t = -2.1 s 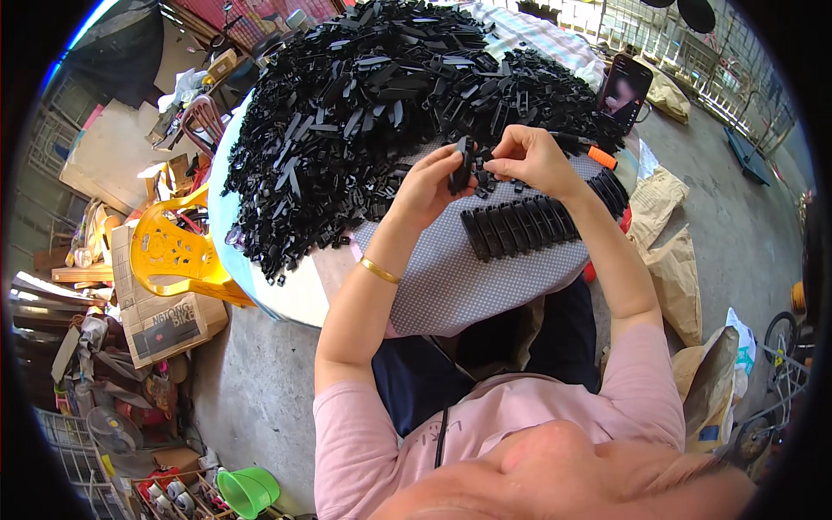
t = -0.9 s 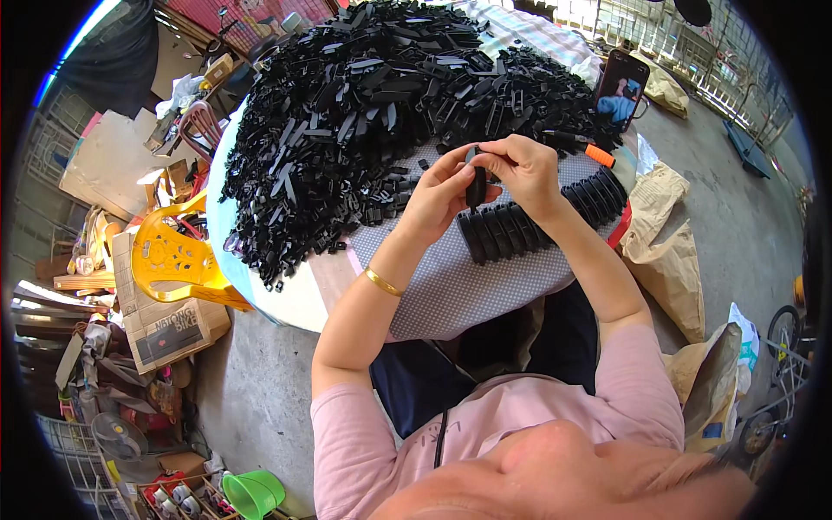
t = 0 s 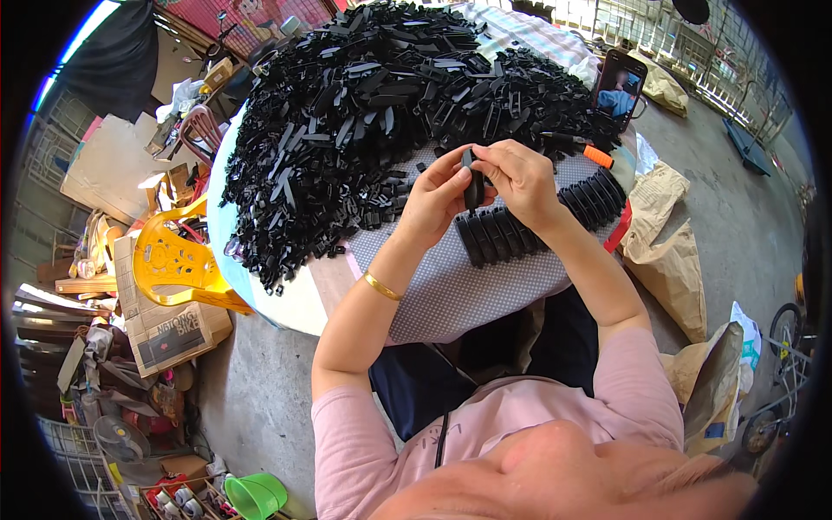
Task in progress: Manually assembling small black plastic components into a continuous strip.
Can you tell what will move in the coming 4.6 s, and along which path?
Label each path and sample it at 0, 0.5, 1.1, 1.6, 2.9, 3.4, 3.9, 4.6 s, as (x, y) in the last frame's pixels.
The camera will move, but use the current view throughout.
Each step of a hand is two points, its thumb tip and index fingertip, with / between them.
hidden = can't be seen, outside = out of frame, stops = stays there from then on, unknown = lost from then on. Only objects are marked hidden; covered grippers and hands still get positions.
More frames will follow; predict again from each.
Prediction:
black plastic buckle piece: (472, 179) (475, 180) (469, 176) (449, 200) (456, 243) stops
handful of black plastic parts: hidden hidden hidden hidden (454, 123) (387, 123) (368, 149) (371, 136)
left hand: (461, 169)/(472, 148) (464, 168)/(473, 147) (458, 164)/(467, 143) (435, 160)/(447, 166) (460, 172)/(433, 146) (407, 151)/(382, 146) (379, 157)/(355, 147) (371, 159)/(341, 147)
right hand: (479, 163)/(478, 148) (480, 161)/(478, 144) (473, 167)/(468, 153) (450, 214)/(448, 175) (458, 68)/(471, 77) (370, 93)/(396, 76) (503, 61)/(509, 53) (373, 92)/(388, 94)

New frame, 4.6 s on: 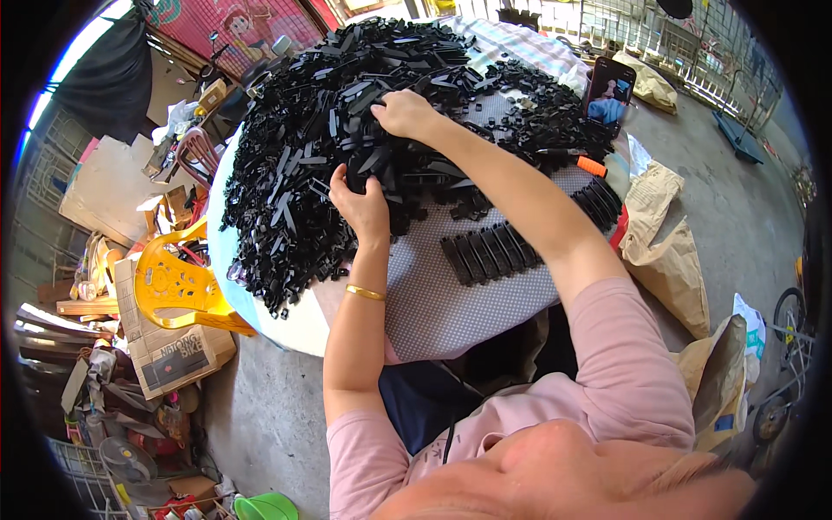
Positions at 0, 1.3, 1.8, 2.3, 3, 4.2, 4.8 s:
black plastic buckle piece: hidden (451, 210) (443, 175) (440, 181) (451, 190) (417, 260) (439, 279)
left hand: (369, 179)/(339, 168) (444, 205)/(453, 195) (432, 174)/(439, 159) (429, 173)/(445, 165) (444, 180)/(450, 159) (412, 271)/(413, 238) (393, 231)/(396, 207)
right hand: (368, 112)/(383, 113) (520, 206)/(516, 190) (495, 171)/(496, 165) (476, 161)/(480, 154) (463, 175)/(462, 165) (439, 278)/(434, 254) (433, 240)/(436, 230)

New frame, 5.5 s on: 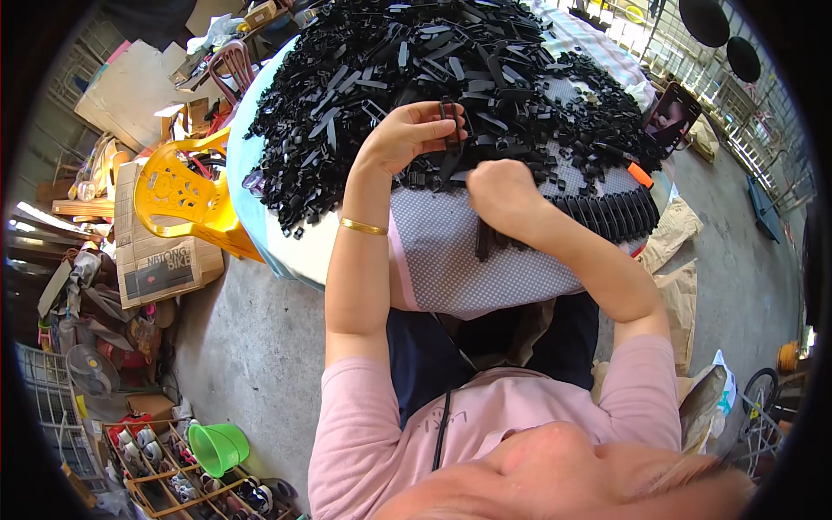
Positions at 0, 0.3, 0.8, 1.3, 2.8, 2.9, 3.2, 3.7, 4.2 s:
black plastic buckle piece: (451, 127) (476, 126) (513, 138) (509, 144) (463, 228) (464, 234) (464, 232) (465, 227) (477, 227)
left hand: (452, 120)/(458, 109) (475, 119)/(472, 93) (516, 149)/(506, 126) (514, 134)/(525, 138) (477, 182)/(476, 167) (477, 184)/(476, 169) (471, 192)/(475, 170) (444, 199)/(472, 166) (463, 181)/(470, 164)
right hand: (475, 192)/(477, 190) (521, 140)/(515, 136) (535, 131)/(528, 124) (539, 132)/(543, 123) (457, 236)/(457, 203) (460, 236)/(462, 202) (478, 263)/(483, 219) (467, 265)/(458, 233) (495, 224)/(496, 204)

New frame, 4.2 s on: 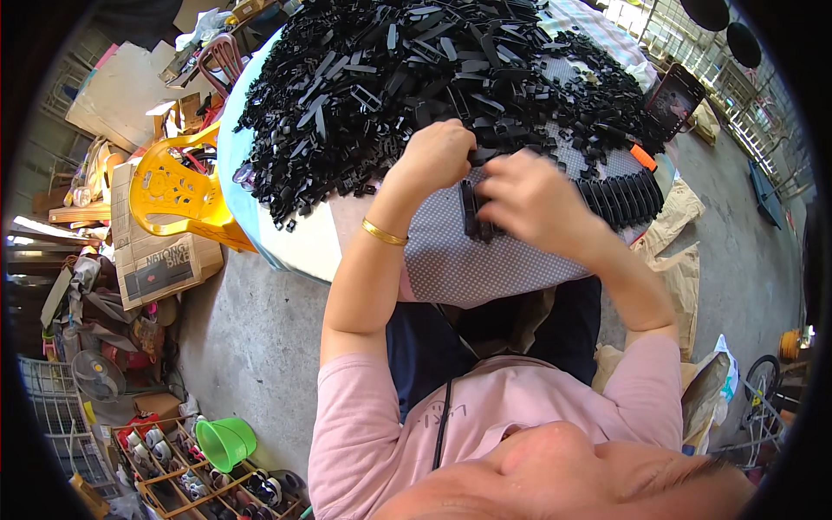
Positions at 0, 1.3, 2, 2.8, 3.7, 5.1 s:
black plastic buckle piece: (478, 156) (524, 133) (537, 143) (449, 175) (447, 213) hidden
left hand: (461, 164)/(468, 146) (515, 125)/(530, 119) (529, 140)/(539, 118) (435, 168)/(442, 147) (435, 197)/(436, 178) (500, 158)/(506, 139)
right hand: (495, 209)/(496, 188) (558, 125)/(546, 103) (548, 140)/(548, 122) (563, 144)/(560, 136) (546, 143)/(550, 138) (522, 171)/(518, 148)

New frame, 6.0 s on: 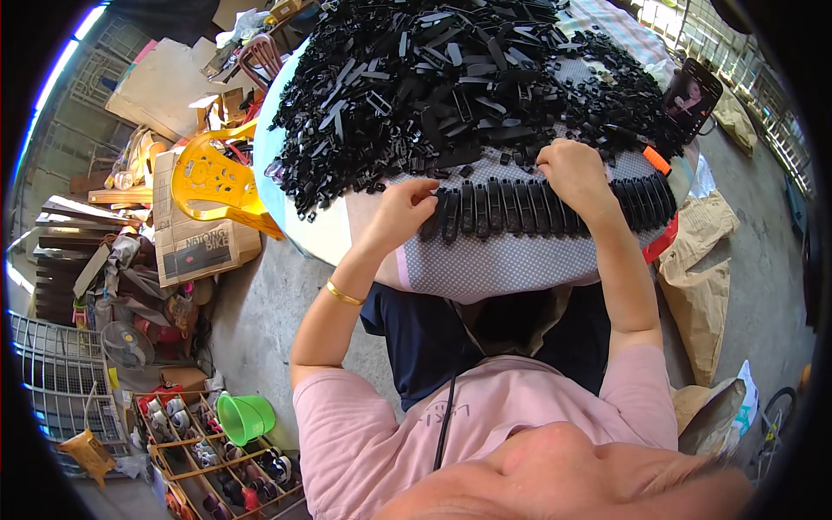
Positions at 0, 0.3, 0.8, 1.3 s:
black plastic buckle piece: hidden hidden (470, 151) (473, 172)
left hand: (430, 201)/(434, 187) (429, 197)/(431, 180) (463, 160)/(460, 146) (453, 146)/(479, 145)
right hand: (540, 168)/(541, 160) (540, 162)/(544, 160) (524, 146)/(526, 129) (517, 158)/(520, 148)

